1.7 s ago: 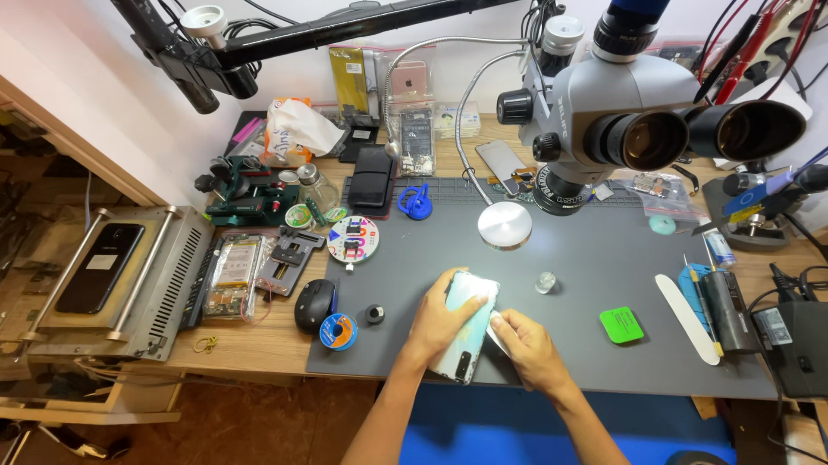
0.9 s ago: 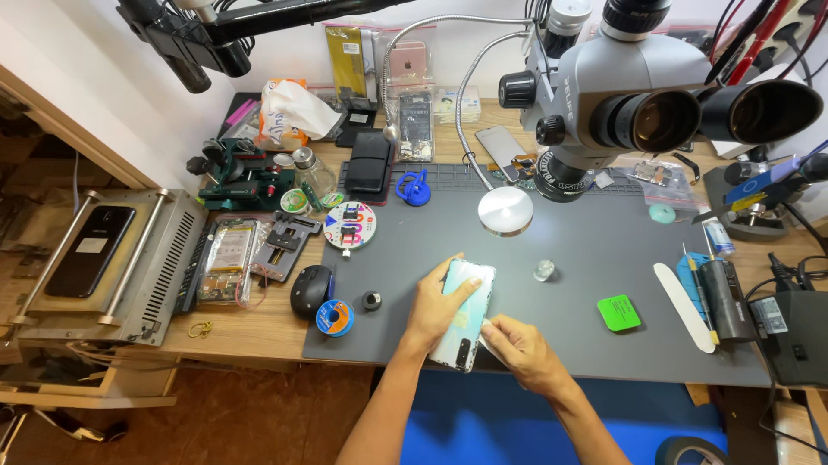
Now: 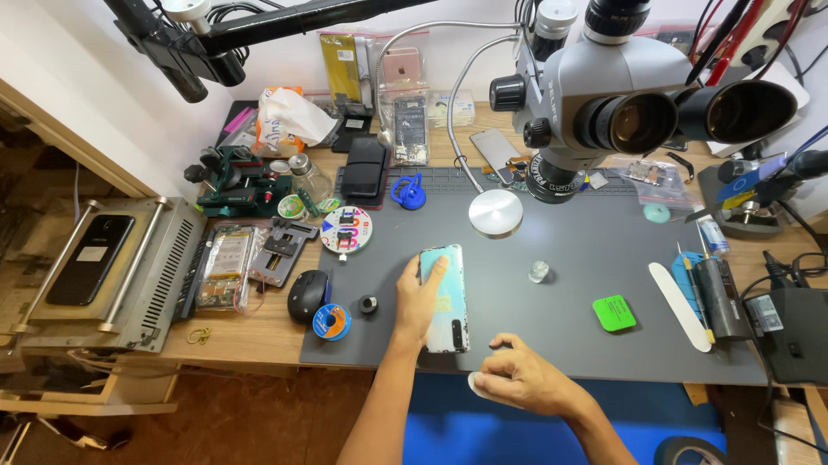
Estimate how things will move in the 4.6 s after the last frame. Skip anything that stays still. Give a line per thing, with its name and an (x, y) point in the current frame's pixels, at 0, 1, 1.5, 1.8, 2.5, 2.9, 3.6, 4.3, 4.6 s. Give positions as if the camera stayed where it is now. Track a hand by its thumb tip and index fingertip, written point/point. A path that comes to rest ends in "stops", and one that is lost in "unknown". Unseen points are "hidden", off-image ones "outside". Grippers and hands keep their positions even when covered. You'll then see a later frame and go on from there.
light teal smartphone: (445, 298) (470, 309) (472, 309) (470, 310) (466, 305) (450, 305) (440, 293) (438, 298) (441, 302)
flat white oblong pry tool: (481, 385) (504, 291) stops
left hand: (443, 260)/(441, 258) (469, 303)/(469, 266) (471, 303)/(473, 267) (462, 299)/(468, 267) (473, 327)/(474, 282) (458, 318)/(457, 280) (441, 284)/(432, 266) (411, 279)/(447, 263) (414, 281)/(454, 273)
right hand: (477, 373)/(503, 391) (471, 318)/(471, 273) (487, 320)/(484, 282) (478, 326)/(499, 300) (476, 313)/(469, 272) (494, 291)/(486, 267) (525, 290)/(560, 262) (510, 313)/(511, 307) (492, 301)/(495, 281)

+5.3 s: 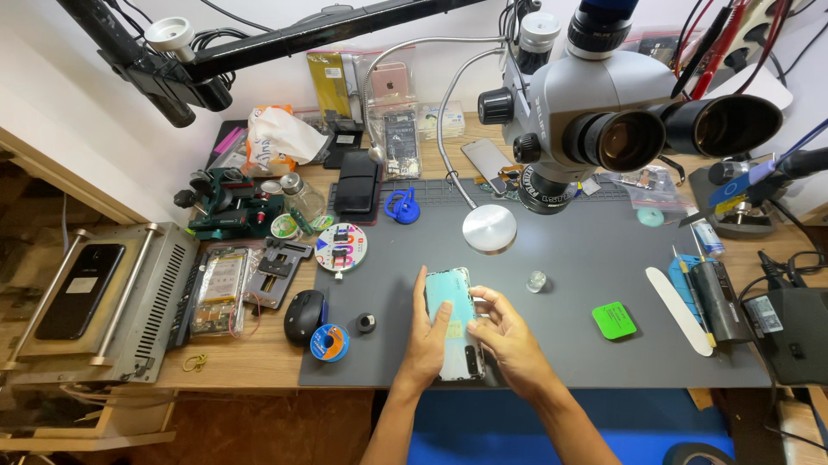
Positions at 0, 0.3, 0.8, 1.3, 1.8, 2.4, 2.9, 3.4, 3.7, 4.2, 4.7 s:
light teal smartphone: (454, 323) (453, 322) (451, 323) (446, 324) (445, 322) (438, 319) (438, 323) (443, 323) (447, 322) (458, 321) (468, 319)
flat white oblong pry tool: (498, 321) (498, 321) (498, 321) (498, 321) (498, 321) (498, 321) (498, 321) (487, 305) (483, 311) (495, 346) (505, 347)
left hand: (445, 303)/(423, 270) (478, 303)/(425, 267) (455, 297)/(425, 266) (454, 300)/(431, 273) (446, 303)/(422, 277) (436, 293)/(412, 272) (443, 303)/(415, 277) (447, 302)/(418, 280) (451, 302)/(422, 279) (469, 304)/(441, 274) (485, 298)/(459, 270)
right hand: (470, 323)/(468, 294) (462, 324)/(459, 300) (469, 327)/(465, 298) (461, 332)/(447, 314) (500, 311)/(497, 311) (528, 293)/(547, 268) (486, 312)/(496, 296) (482, 305)/(486, 285) (479, 306)/(482, 292) (487, 331)/(493, 347) (493, 330)/(511, 351)

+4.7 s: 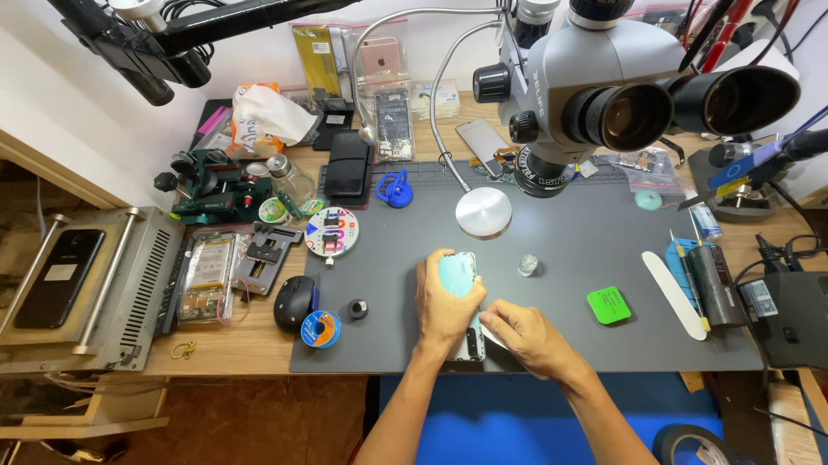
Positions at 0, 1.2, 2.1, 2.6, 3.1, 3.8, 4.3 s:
flat white oblong pry tool: (495, 336) (476, 370) (454, 395) (464, 395) (457, 370) (455, 354) (461, 362)
small clear dropper bottle: (528, 265) (512, 298) (506, 313) (528, 279) stops
right hand: (485, 316)/(503, 337) (510, 307)/(500, 289) (502, 313)/(489, 304) (511, 289)/(531, 268) (489, 320)/(497, 339) (488, 330)/(498, 349) (491, 341)/(500, 358)

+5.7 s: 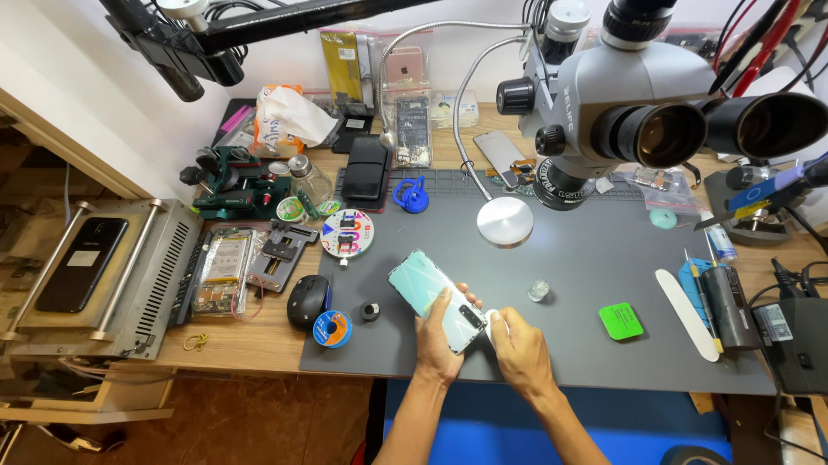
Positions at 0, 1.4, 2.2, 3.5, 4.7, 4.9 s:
flat white oblong pry tool: (494, 329) (498, 364) (496, 371) (497, 373) (477, 357) (489, 347)
small clear dropper bottle: (538, 291) (538, 291) (509, 318) (534, 290) stops
left hand: (449, 290)/(454, 286) (425, 287)/(428, 269) (427, 290)/(434, 271) (433, 291)/(436, 270) (424, 290)/(433, 270) (426, 293)/(435, 273)
right hand: (496, 316)/(502, 340) (541, 311)/(582, 280) (523, 321)/(511, 308) (513, 340)/(505, 334) (479, 348)/(490, 367) (494, 330)/(496, 355)

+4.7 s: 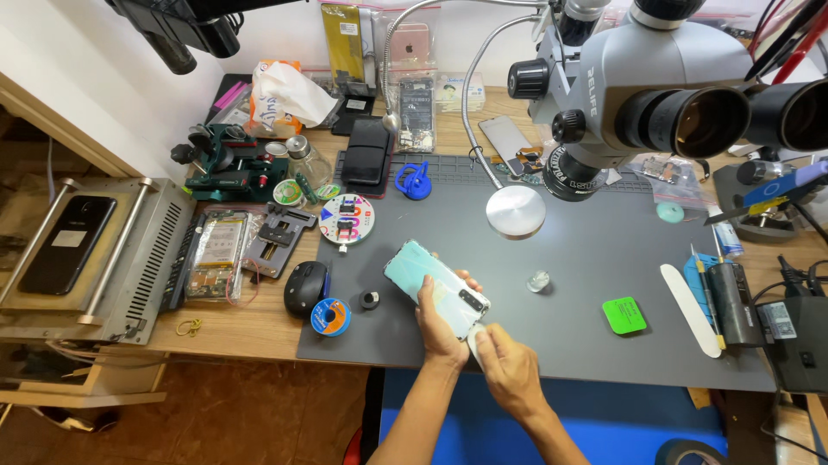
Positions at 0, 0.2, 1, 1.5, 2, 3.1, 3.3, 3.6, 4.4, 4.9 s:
light teal smartphone: (437, 288) (439, 291) (439, 291) (441, 291) (440, 291) (461, 302) stops
flat white oblong pry tool: (479, 346) (491, 337) (485, 341) (480, 353) (480, 355) (524, 333) (523, 333) (524, 334) hidden hidden
left hand: (427, 278)/(436, 257) (429, 280)/(439, 260) (426, 283)/(439, 260) (421, 287)/(450, 269) (419, 288)/(466, 280) (442, 284)/(443, 279) (446, 283)/(441, 272) (484, 294)/(411, 271) (470, 306)/(452, 272) (465, 318)/(458, 278)
right hand: (481, 337)/(491, 356) (497, 319)/(499, 345) (488, 325)/(495, 349) (481, 339)/(493, 359) (478, 341)/(495, 361) (503, 320)/(514, 312) (504, 321)/(511, 316) (504, 324)/(515, 319) (514, 310)/(504, 291) (517, 312)/(504, 298)

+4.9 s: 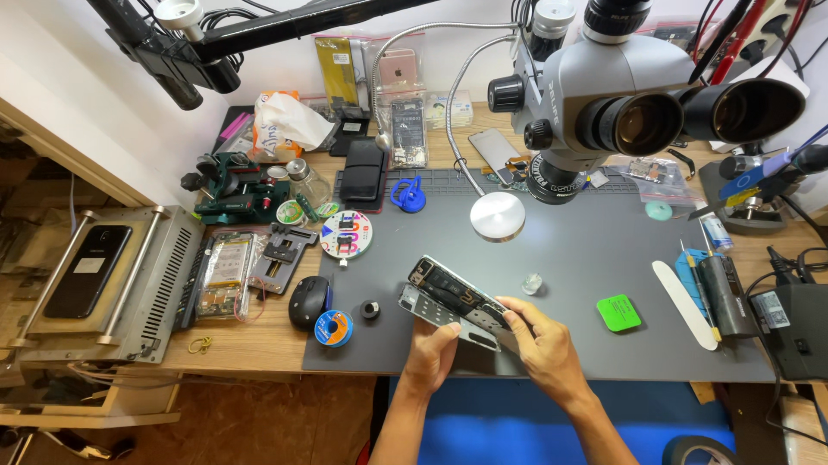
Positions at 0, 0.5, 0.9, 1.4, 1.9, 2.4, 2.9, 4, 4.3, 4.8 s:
flat white oblong pry tool: hidden (519, 349) (519, 349) (520, 329) (511, 330) (513, 334) (510, 340) (537, 337) stops
small clear dropper bottle: (532, 283) (532, 283) (532, 283) (532, 283) (532, 283) (532, 283) (532, 283) (530, 304) (537, 307) (538, 313)
left hand: (459, 324)/(451, 286) (457, 306)/(454, 302) (475, 346)/(479, 295) (483, 340)/(472, 296) (484, 341)/(471, 297) (486, 341)/(471, 298) (487, 339)/(470, 296) (485, 347)/(465, 297) (478, 350)/(464, 298) (478, 348)/(464, 299)
right hand: (510, 315)/(497, 303) (501, 305)/(483, 307) (490, 298)/(473, 294) (521, 314)/(516, 320) (508, 314)/(502, 319) (511, 320)/(510, 330) (508, 324)/(509, 334) (539, 306)/(531, 292) (543, 311)/(530, 300) (540, 314)/(525, 306)

